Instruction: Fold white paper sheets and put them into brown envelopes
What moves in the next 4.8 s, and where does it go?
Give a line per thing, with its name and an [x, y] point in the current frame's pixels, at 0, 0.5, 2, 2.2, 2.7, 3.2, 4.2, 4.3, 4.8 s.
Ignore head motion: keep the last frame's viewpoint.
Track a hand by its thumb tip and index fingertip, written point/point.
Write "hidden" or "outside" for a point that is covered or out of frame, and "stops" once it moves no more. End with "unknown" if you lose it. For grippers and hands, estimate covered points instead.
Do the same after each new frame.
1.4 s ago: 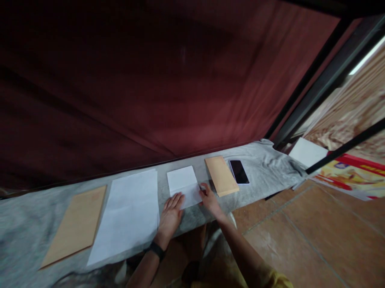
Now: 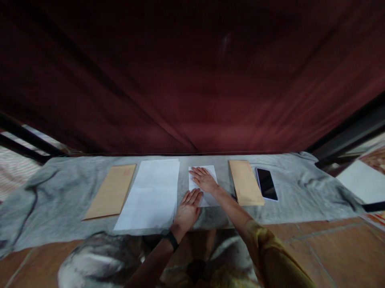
small folded white paper sheet: [203, 186] [204, 186] [204, 184] [204, 186] [205, 185] [205, 185] [204, 179] stops
left hand: [196, 207]/[203, 194] [199, 206]/[204, 197] [193, 202]/[197, 199] [187, 205]/[197, 197] [185, 199]/[196, 192] [188, 202]/[195, 198] [192, 189]/[191, 195] [192, 187]/[191, 192] [192, 180]/[191, 185]
right hand: [193, 180]/[189, 173] [204, 183]/[200, 176] [221, 203]/[213, 195] [222, 204]/[213, 195] [222, 201]/[213, 194] [223, 202]/[213, 196] [218, 190]/[216, 191] [219, 187]/[216, 189] [219, 182]/[217, 184]

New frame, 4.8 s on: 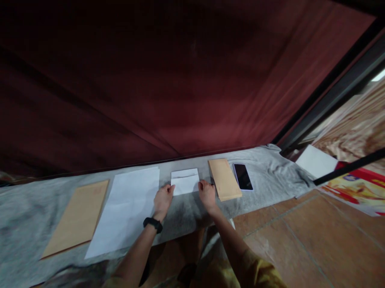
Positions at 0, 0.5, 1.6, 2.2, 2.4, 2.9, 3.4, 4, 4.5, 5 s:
left hand: [173, 186]/[173, 192] [172, 188]/[172, 194] [174, 186]/[173, 189] [172, 188]/[173, 191] [172, 188]/[173, 190] [173, 188]/[173, 191] [173, 188]/[172, 190] [173, 187]/[171, 189] [183, 195]/[183, 185] [182, 200]/[183, 186]
right hand: [201, 184]/[199, 186] [200, 181]/[199, 183] [200, 181]/[199, 183] [200, 181]/[200, 183] [200, 181]/[200, 182] [199, 181]/[199, 181] [196, 182]/[196, 178] [184, 190]/[186, 180] [188, 189]/[187, 180] [180, 185]/[180, 178]

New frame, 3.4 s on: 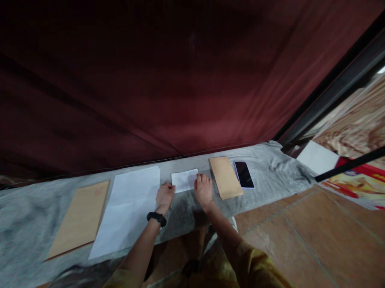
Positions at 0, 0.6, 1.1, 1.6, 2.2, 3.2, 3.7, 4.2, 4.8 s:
left hand: [173, 187]/[173, 189] [174, 187]/[172, 188] [184, 194]/[184, 184] [183, 198]/[184, 185] [183, 185]/[176, 176] [186, 187]/[190, 180] [180, 185]/[183, 181] [177, 192]/[176, 193] [176, 192]/[176, 192]
right hand: [196, 181]/[196, 177] [185, 189]/[186, 179] [189, 188]/[188, 179] [181, 184]/[181, 177] [188, 183]/[191, 174] [197, 181]/[195, 174] [200, 186]/[194, 183] [201, 187]/[197, 187] [193, 190]/[193, 181]

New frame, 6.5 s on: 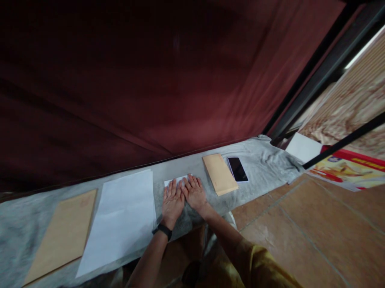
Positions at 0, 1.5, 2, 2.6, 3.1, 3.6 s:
left hand: [180, 194]/[181, 183] [181, 196]/[176, 185] [186, 205]/[184, 193] stops
right hand: [184, 189]/[184, 180] [188, 191]/[189, 180] [188, 191]/[189, 180] [192, 194]/[193, 183] [193, 190]/[193, 181] [191, 185]/[190, 176]

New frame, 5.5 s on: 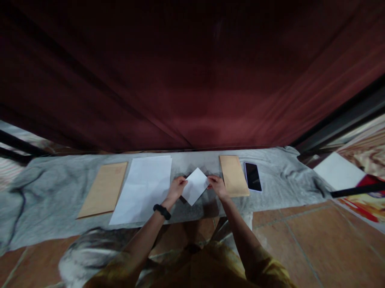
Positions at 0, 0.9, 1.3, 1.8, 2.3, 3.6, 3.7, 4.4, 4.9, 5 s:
small folded white paper sheet: [194, 186] [195, 178] [195, 179] [195, 179] [195, 179] [196, 180] [196, 180] [196, 179] [196, 173] [195, 176]
left hand: [187, 182]/[186, 185] [200, 194]/[202, 183] [201, 198]/[203, 186] [197, 196]/[196, 184] [192, 194]/[186, 182] [195, 187]/[189, 175] [195, 187]/[188, 175] [195, 187]/[189, 175] [186, 180]/[187, 179] [189, 181]/[190, 182]

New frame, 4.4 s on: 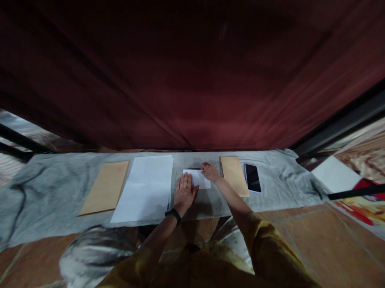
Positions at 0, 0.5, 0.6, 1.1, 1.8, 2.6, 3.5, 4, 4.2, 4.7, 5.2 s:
small folded white paper sheet: [197, 179] [197, 173] [197, 175] [201, 178] [198, 187] [198, 190] [198, 189] stops
left hand: [196, 186]/[190, 175] [188, 179]/[189, 178] [190, 180]/[192, 182] [195, 187]/[195, 191] [187, 184]/[185, 180] [210, 190]/[212, 184] [193, 200]/[199, 191] [188, 200]/[198, 190] [189, 199]/[199, 191] [186, 198]/[199, 192] [190, 198]/[196, 188]
right hand: [203, 172]/[200, 170] [205, 175]/[207, 178] [205, 179]/[206, 181] [207, 179]/[205, 181] [205, 197]/[198, 189] [203, 201]/[198, 193] [205, 200]/[198, 190] [206, 201]/[200, 191] [203, 195]/[199, 187] [201, 192]/[202, 182] [203, 192]/[205, 182]

